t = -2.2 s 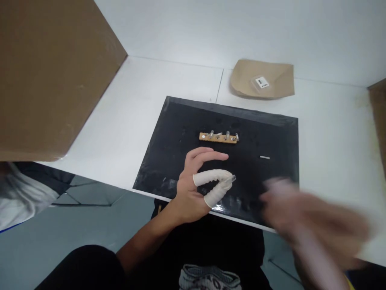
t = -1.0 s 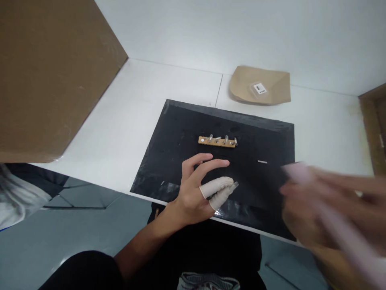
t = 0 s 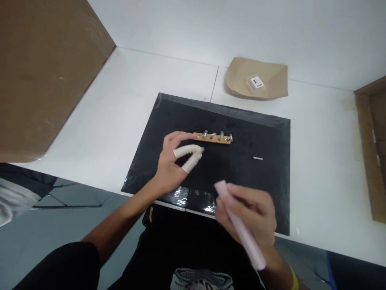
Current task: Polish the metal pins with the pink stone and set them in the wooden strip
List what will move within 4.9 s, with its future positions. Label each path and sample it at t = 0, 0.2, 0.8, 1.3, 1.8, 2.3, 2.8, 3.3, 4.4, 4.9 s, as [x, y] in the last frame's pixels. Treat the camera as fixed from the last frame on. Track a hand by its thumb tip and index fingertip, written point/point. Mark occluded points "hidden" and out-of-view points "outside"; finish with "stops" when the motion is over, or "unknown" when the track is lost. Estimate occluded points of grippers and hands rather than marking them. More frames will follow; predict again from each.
pink polishing stone: [239, 224] [241, 206] [220, 209] [217, 206] [224, 204] [235, 190] [257, 176] [253, 172] [240, 171] [238, 170]
small metal pin: [202, 150] [192, 133] [200, 131] stops
left hand: [199, 152]/[201, 151] [189, 135]/[190, 134] [195, 134]/[198, 134] [195, 135]/[198, 134] [197, 142]/[198, 129] [196, 140]/[198, 135] [196, 142]/[198, 135] [199, 149]/[201, 126] [202, 139]/[202, 138] [203, 135]/[204, 137]
right hand: [218, 196]/[218, 192] [226, 184]/[228, 184] [209, 192]/[206, 190] [207, 192]/[204, 189] [212, 194]/[208, 188] [220, 182]/[218, 177] [237, 172]/[239, 161] [237, 181]/[240, 173] [232, 180]/[233, 169] [230, 180]/[232, 168]

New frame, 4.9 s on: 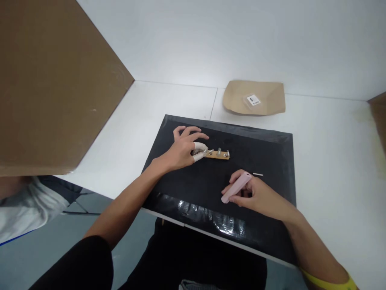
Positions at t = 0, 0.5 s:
small metal pin: [204, 152] [198, 177]
left hand: [203, 151]/[204, 154] [198, 176]/[197, 176]

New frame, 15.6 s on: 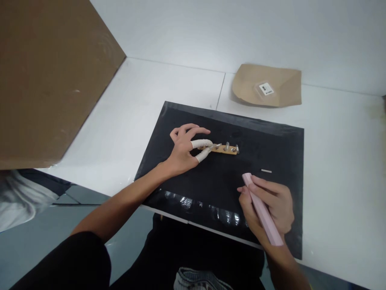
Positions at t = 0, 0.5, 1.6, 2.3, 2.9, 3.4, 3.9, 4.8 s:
pink polishing stone: [262, 209] [258, 208] [254, 204] [252, 203] [250, 203] [247, 202] stops
left hand: [208, 146]/[210, 146] [210, 145]/[211, 146] [205, 143]/[208, 143] [205, 150]/[214, 144] [205, 144]/[207, 147] [207, 149]/[210, 142] [216, 152]/[216, 146] [216, 144]/[213, 148]
right hand: [244, 187]/[247, 186] [243, 188]/[244, 186] [241, 185]/[240, 185] [240, 184]/[240, 184] [237, 185]/[237, 184] [235, 185]/[234, 184] stops

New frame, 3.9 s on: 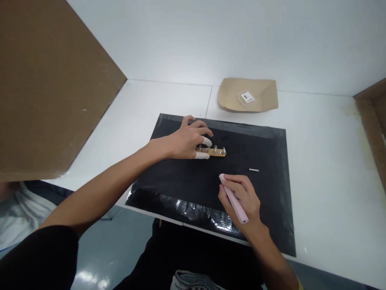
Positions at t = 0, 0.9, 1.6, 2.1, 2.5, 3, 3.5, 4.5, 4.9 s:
small metal pin: [209, 149] [208, 150] [209, 153] [196, 160] [186, 165] [186, 165] [185, 165] [187, 166] [188, 167]
left hand: [206, 155]/[207, 151] [207, 149]/[205, 153] [206, 153]/[207, 157] [184, 167]/[186, 173] [189, 173]/[184, 167] [187, 165]/[186, 167] [188, 166]/[184, 164] [185, 168]/[184, 168] [185, 167]/[187, 168]

